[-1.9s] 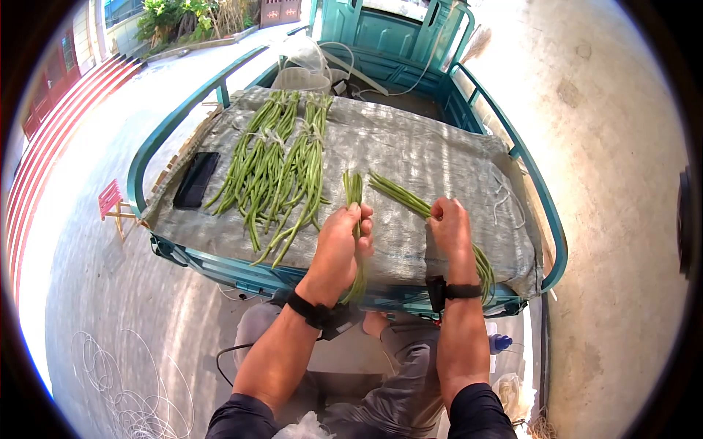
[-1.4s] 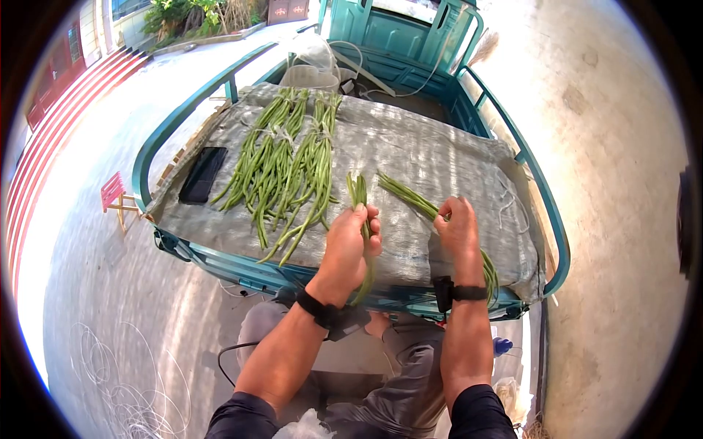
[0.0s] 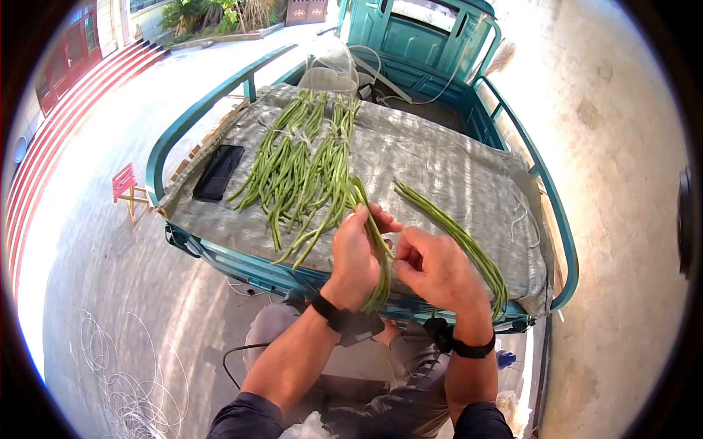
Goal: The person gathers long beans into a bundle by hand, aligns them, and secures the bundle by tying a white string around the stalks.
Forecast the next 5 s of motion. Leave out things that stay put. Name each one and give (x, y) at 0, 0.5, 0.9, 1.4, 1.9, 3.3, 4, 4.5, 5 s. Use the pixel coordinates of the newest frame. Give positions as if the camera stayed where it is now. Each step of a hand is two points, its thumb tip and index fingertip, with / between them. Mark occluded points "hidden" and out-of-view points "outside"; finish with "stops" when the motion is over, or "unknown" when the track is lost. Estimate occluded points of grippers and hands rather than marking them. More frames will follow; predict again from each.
long green bean: hidden hidden hidden hidden (463, 209) (398, 252) (410, 281) hidden hidden
left hand: (360, 208)/(375, 210) (369, 205)/(380, 213) (361, 202)/(372, 209) (372, 209)/(378, 216) (373, 205)/(386, 215) (371, 199)/(391, 201) (373, 202)/(390, 209) (368, 202)/(383, 209) (372, 206)/(386, 213)
right hand: (403, 264)/(409, 256) (401, 274)/(404, 265) (464, 222)/(466, 220) (451, 229)/(456, 225) (465, 215)/(471, 214) (404, 251)/(412, 251) (405, 255)/(413, 251) (442, 233)/(445, 231) (458, 227)/(461, 223)

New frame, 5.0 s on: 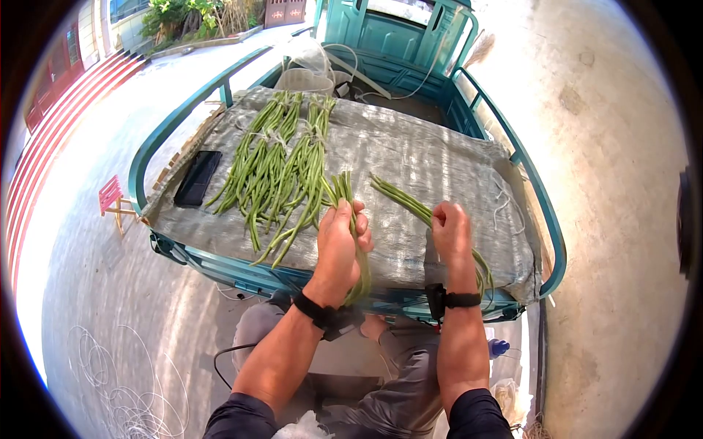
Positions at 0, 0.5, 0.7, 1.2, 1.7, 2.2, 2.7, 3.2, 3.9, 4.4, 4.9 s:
bunch of long green beans: (356, 233) (358, 234) (358, 234) (355, 235) (354, 234) (357, 231) (371, 199) (376, 204) (387, 215) (385, 218) (381, 219)
long green bean: hidden hidden (420, 208) (372, 239) (370, 256) (373, 271) hidden hidden hidden hidden hidden
left hand: (343, 201)/(359, 207) (347, 204)/(367, 207) (346, 206)/(367, 208) (337, 201)/(355, 204) (334, 201)/(353, 203) (347, 199)/(362, 204) (378, 206)/(386, 210) (379, 215)/(393, 202) (381, 224)/(399, 211) (378, 225)/(398, 219) (373, 230)/(394, 218)
right hand: (436, 217)/(439, 214) (425, 218)/(431, 215) (423, 213)/(428, 212) (373, 249)/(389, 238) (374, 260)/(381, 253) (372, 264)/(373, 249) (408, 212)/(416, 206) (393, 198)/(400, 192) (404, 205)/(408, 196) (403, 208)/(406, 202) (392, 206)/(390, 188)

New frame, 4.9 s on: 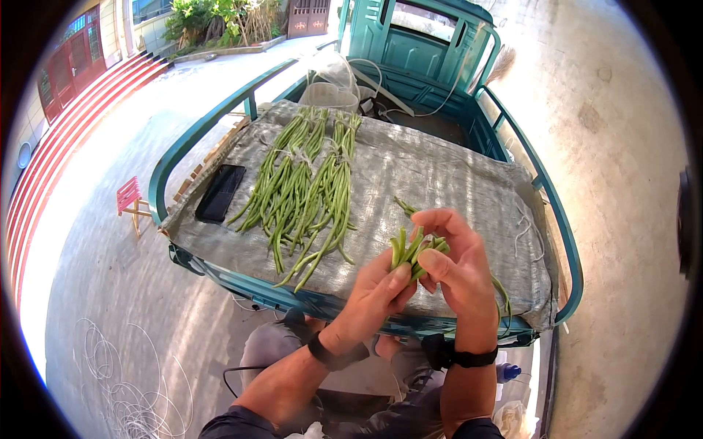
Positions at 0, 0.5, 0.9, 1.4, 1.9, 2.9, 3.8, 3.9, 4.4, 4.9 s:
bunch of long green beans: (412, 256) (414, 259) (416, 261) (419, 265) (383, 235) (371, 248) (365, 256) stops
long green bean: hidden hidden hidden hidden hidden (460, 233) (413, 240) (395, 253) (377, 266) (380, 277)
left hand: (403, 267)/(423, 252) (408, 264)/(428, 252) (415, 270)/(434, 261) (431, 275)/(438, 274) (385, 244)/(391, 258) (370, 237)/(381, 249) (353, 229)/(371, 234) (347, 227)/(366, 231) (343, 226)/(358, 230) (345, 229)/(364, 231)
right hand: (424, 246)/(423, 226) (427, 251)/(429, 242) (422, 253)/(419, 237) (423, 245)/(427, 246) (492, 212)/(489, 220) (463, 236)/(466, 234) (414, 250)/(422, 243) (398, 261)/(405, 254) (382, 278)/(382, 260) (384, 281)/(375, 260)

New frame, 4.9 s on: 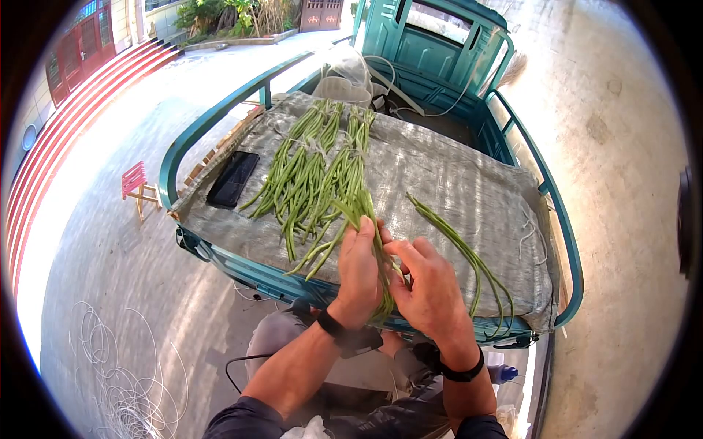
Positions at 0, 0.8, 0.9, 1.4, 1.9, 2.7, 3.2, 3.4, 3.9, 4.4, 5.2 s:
bunch of long green beans: (380, 252) (383, 255) (383, 255) (410, 256) (437, 275) (436, 265) (434, 247) (432, 246) (439, 254) (438, 252) (421, 271)
left hand: (362, 219)/(380, 223) (367, 221)/(384, 228) (367, 221)/(383, 227) (412, 237)/(424, 246) (436, 265)/(450, 284) (444, 277)/(438, 262) (429, 266)/(425, 252) (427, 263)/(425, 248) (441, 270)/(440, 273) (434, 267)/(426, 254) (426, 248)/(440, 258)
right hand: (398, 272)/(392, 250) (405, 278)/(397, 254) (403, 276)/(398, 254) (426, 239)/(427, 238) (447, 276)/(432, 250) (436, 252)/(436, 251) (428, 243)/(431, 242) (423, 240)/(427, 241) (437, 252)/(436, 248) (434, 241)/(437, 244) (467, 221)/(455, 226)

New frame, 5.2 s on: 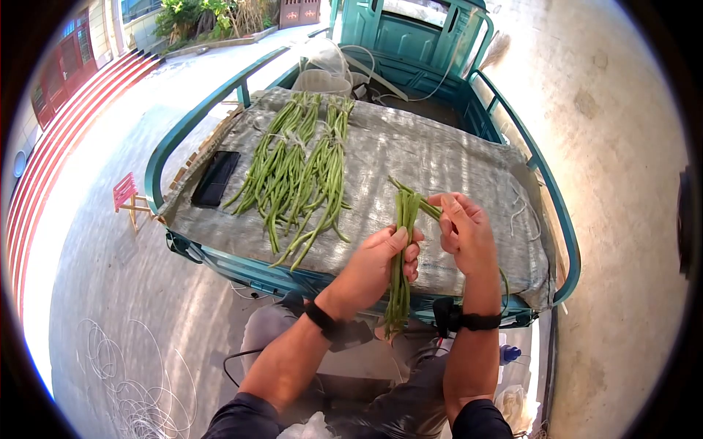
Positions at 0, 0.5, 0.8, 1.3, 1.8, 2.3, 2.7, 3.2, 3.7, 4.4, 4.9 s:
bunch of long green beans: (401, 252) (377, 247) (378, 249) (377, 246) (379, 244) (378, 242) (389, 239) (404, 249) (407, 252) (421, 270) (424, 247)
long green bean: hidden hidden hidden (467, 206) (401, 232) (391, 251) hidden hidden hidden hidden hidden
left hand: (404, 228)/(420, 238) (373, 216)/(385, 220) (374, 218)/(386, 221) (373, 216)/(387, 220) (368, 209)/(385, 213) (367, 210)/(385, 210) (389, 215)/(403, 218) (412, 229)/(424, 233) (414, 231)/(425, 241) (426, 253)/(441, 268) (431, 259)/(429, 236)
right hand: (446, 197)/(435, 204) (461, 221)/(463, 219) (452, 223)/(453, 221) (468, 211)/(474, 210) (405, 239)/(415, 234) (400, 261)/(403, 247) (417, 226)/(425, 229) (421, 224)/(426, 227) (419, 226)/(425, 229) (432, 237)/(428, 235) (421, 225)/(423, 227)

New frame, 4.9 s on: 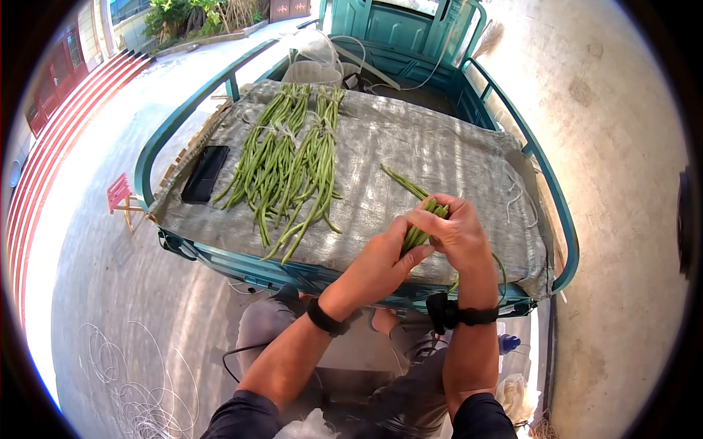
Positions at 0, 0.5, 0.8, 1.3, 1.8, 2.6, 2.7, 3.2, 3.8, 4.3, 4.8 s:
bunch of long green beans: (416, 236) (405, 241) (398, 243) (371, 237) (367, 238) (369, 242) (369, 241) (364, 236) (365, 237) (407, 239) (418, 257)
long green bean: hidden hidden hidden hidden (447, 212) (453, 189) (432, 201) (378, 242) hidden hidden hidden
left hand: (425, 248)/(422, 224) (415, 230)/(426, 247) (400, 216)/(420, 239) (367, 202)/(381, 216) (364, 202)/(377, 216) (355, 199)/(373, 211) (351, 198)/(371, 208) (338, 196)/(361, 201) (346, 196)/(366, 203) (408, 220)/(423, 242) (420, 241)/(435, 264)
right hand: (412, 213)/(415, 215) (428, 204)/(419, 203) (458, 184)/(447, 186) (451, 209)/(455, 208) (448, 205)/(448, 205) (453, 195)/(458, 189) (432, 204)/(438, 193) (383, 247)/(386, 237) (385, 251)/(385, 240) (427, 236)/(412, 217) (432, 240)/(425, 226)

